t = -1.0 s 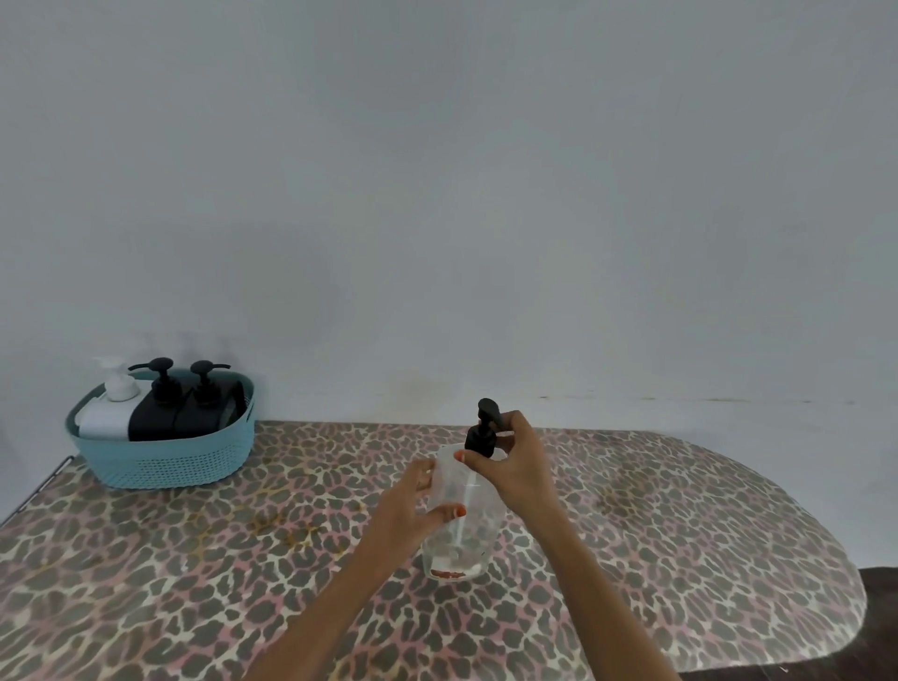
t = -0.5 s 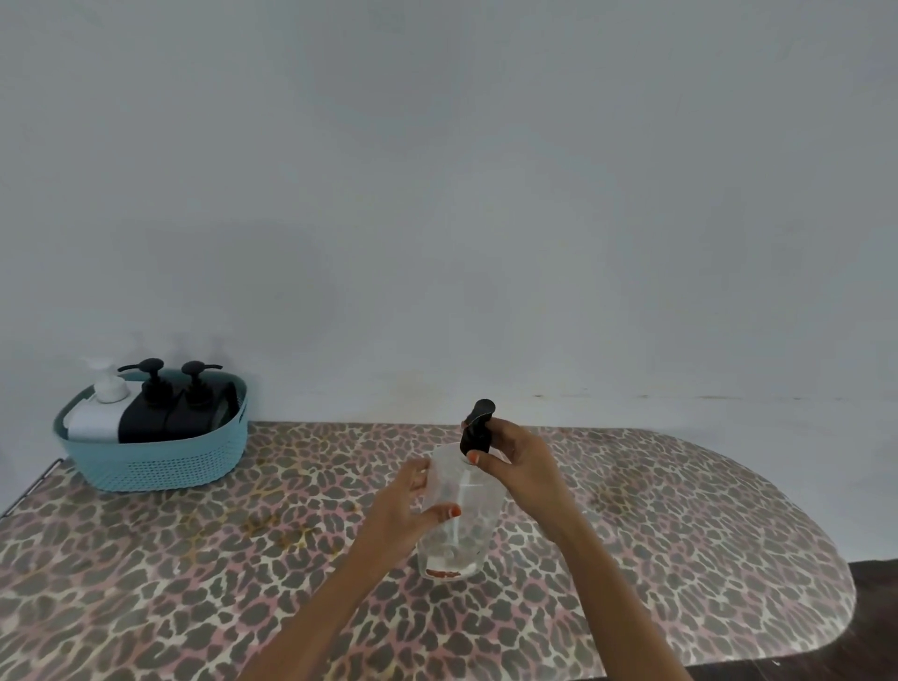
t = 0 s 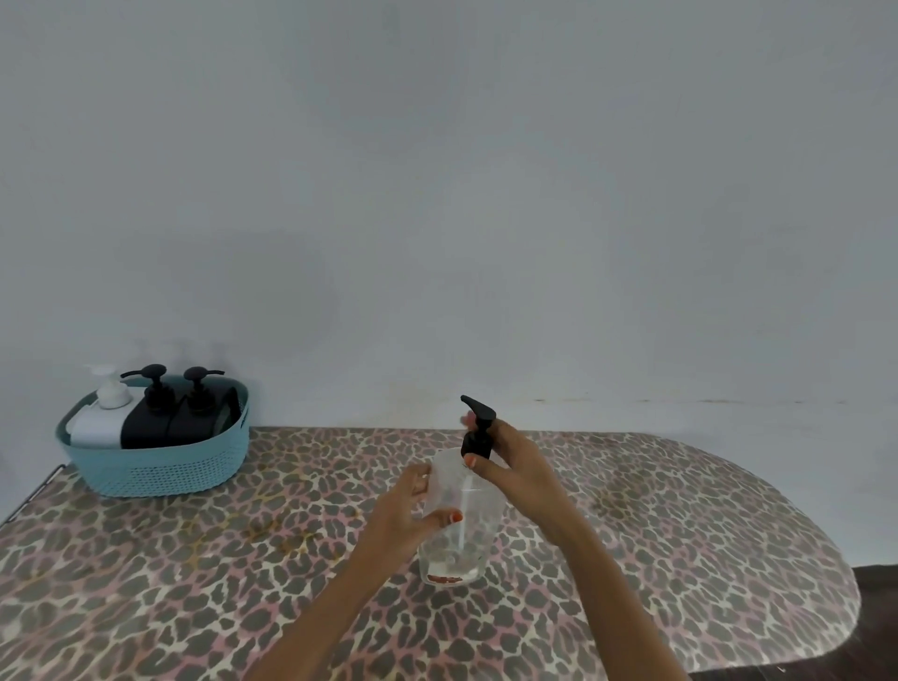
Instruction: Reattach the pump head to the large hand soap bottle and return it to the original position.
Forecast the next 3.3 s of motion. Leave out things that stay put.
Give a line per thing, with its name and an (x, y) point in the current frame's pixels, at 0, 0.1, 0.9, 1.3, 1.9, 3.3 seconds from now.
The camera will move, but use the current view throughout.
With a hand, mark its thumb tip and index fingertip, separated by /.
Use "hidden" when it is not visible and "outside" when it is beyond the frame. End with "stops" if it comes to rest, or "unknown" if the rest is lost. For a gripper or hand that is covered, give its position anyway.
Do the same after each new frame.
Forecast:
large clear soap bottle: (462, 520) (462, 519) (461, 521) (461, 520) (462, 521) (565, 422)
black pump head: (480, 430) (480, 432) (480, 436) (481, 435) (482, 432) (568, 360)
left hand: (464, 511)/(439, 467) (464, 512)/(440, 467) (464, 514)/(443, 473) (463, 512)/(440, 469) (460, 509)/(445, 468) (561, 460)/(544, 432)
right hand: (462, 455)/(461, 419) (469, 462)/(462, 428) (467, 466)/(466, 430) (456, 460)/(458, 426) (460, 455)/(465, 426) (558, 464)/(576, 430)

